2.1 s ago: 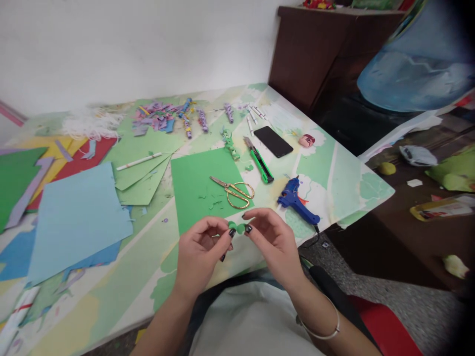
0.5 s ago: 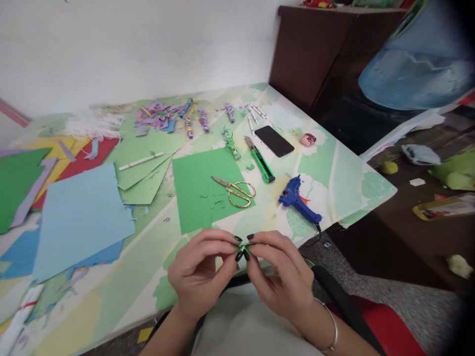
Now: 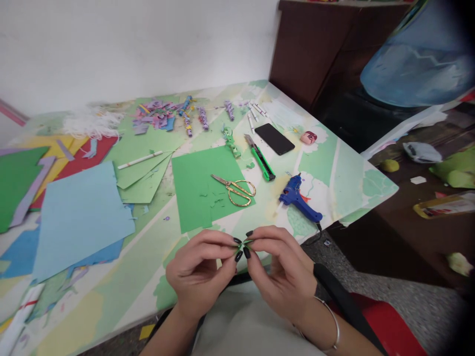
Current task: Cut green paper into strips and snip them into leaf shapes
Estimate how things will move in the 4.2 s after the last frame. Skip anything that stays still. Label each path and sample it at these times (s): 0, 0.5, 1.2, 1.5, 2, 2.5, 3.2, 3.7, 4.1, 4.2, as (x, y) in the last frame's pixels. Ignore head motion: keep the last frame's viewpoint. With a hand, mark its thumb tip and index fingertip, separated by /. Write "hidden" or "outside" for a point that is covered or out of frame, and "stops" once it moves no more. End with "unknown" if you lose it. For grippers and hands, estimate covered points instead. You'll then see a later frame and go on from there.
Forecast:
small green paper leaf cluster: (242, 246) (243, 250) (245, 249) (245, 248) (245, 250) (242, 248) (241, 248) (240, 240) (237, 238) (236, 238)
left hand: (232, 250)/(237, 256) (232, 257)/(240, 261) (232, 257)/(240, 260) (232, 256)/(233, 256) (233, 257)/(230, 260) (232, 256)/(228, 252) (232, 252)/(224, 247) (231, 247)/(228, 244) (230, 245)/(229, 228) (230, 244)/(233, 227)
right hand: (254, 252)/(249, 250) (255, 254)/(249, 252) (252, 250)/(250, 249) (249, 252)/(249, 250) (250, 252)/(249, 252) (249, 252)/(247, 250) (249, 252)/(247, 236) (249, 242)/(248, 230) (245, 235)/(245, 232) (244, 236)/(244, 233)

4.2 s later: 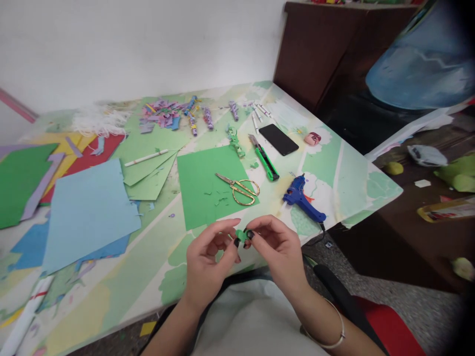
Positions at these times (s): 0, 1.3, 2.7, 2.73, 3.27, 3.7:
small green paper leaf cluster: (242, 235) (246, 238) (244, 242) (244, 242) (220, 225) hidden
left hand: (236, 241)/(239, 224) (240, 238)/(237, 233) (241, 241)/(239, 234) (241, 241)/(239, 234) (215, 224)/(210, 215) (201, 188)/(200, 187)
right hand: (250, 234)/(250, 231) (252, 233)/(250, 232) (250, 245)/(250, 233) (250, 245)/(251, 233) (294, 229)/(284, 235) (301, 203)/(308, 194)

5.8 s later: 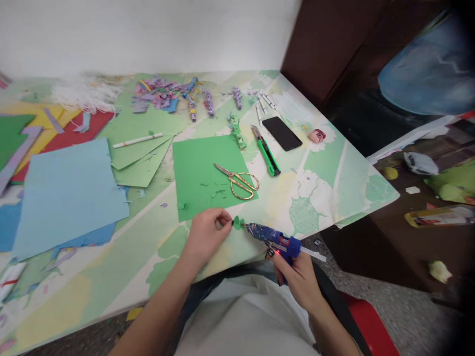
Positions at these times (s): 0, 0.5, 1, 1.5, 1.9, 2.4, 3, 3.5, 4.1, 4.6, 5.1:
blue hot glue gun: (277, 240) (276, 242) (276, 241) (276, 241) (276, 241) (278, 242) (298, 245) (310, 197) stops
left hand: (228, 224)/(232, 225) (228, 224)/(231, 225) (228, 224)/(232, 225) (227, 224)/(231, 224) (229, 224)/(231, 225) (229, 224)/(231, 225) (230, 224)/(232, 225) (233, 227)/(232, 230) (239, 241)/(239, 243) (233, 225)/(230, 216) (234, 228)/(236, 226)
right hand: (272, 251)/(271, 264) (271, 251)/(274, 266) (271, 251)/(276, 270) (270, 252)/(274, 269) (271, 251)/(274, 268) (272, 253)/(276, 271) (291, 255)/(287, 261) (313, 207)/(319, 196) (250, 240)/(246, 236) (253, 234)/(248, 235) (254, 236)/(251, 239)

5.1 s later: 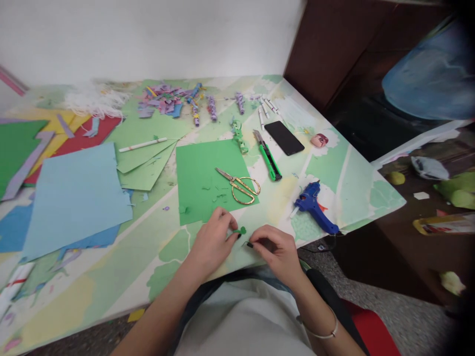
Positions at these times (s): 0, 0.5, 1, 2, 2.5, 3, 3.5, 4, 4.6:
small green paper leaf cluster: (243, 230) (234, 207) (198, 168) (207, 174) stops
left hand: (234, 232)/(237, 231) (228, 211)/(228, 211) (188, 172)/(190, 165) (199, 185)/(201, 173) (199, 186)/(202, 174) (200, 186)/(203, 174) (201, 186)/(203, 173) (201, 185)/(204, 174) (202, 181)/(202, 168)
right hand: (255, 242)/(251, 244) (254, 220)/(249, 223) (212, 169)/(208, 175) (220, 174)/(212, 178) (220, 172)/(214, 178) (220, 173)/(215, 177) (220, 174)/(216, 178) (220, 176)/(216, 178) (222, 175)/(217, 174)

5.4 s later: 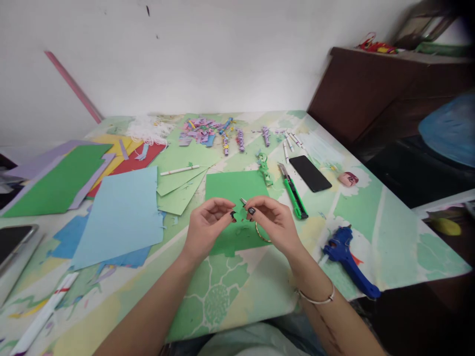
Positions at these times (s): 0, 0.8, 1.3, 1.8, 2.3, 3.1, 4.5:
small green paper leaf cluster: (240, 214) (240, 214) (242, 212) (240, 210) (240, 211) (255, 204) (255, 203)
small green paper leaf cluster: (191, 164) (191, 164) (191, 164) (191, 164) (191, 164) hidden (208, 196)
right hand: (250, 211)/(248, 210) (245, 213)/(245, 210) (245, 213)/(247, 211) (244, 215)/(246, 213) (242, 215)/(246, 213) (256, 203)/(260, 204) (257, 196)/(255, 205)

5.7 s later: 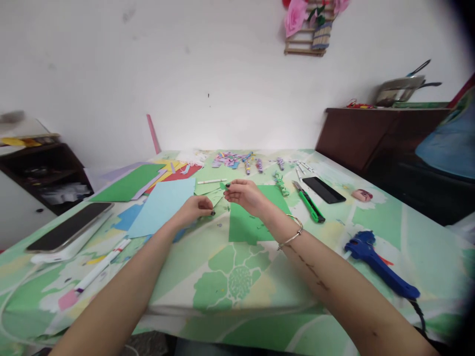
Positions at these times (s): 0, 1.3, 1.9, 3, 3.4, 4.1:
gold-handled scissors: (280, 221) (280, 221) (280, 221) (288, 228) (292, 225) (299, 219)
small green paper leaf cluster: hidden hidden hidden (249, 207) (234, 193) (218, 210)
small green paper leaf cluster: (223, 186) (219, 212) stops
left hand: (216, 210)/(216, 209) (263, 234)/(268, 216) (251, 216)/(256, 220) (256, 208)/(257, 205) (235, 197)/(236, 190) (209, 201)/(211, 193)

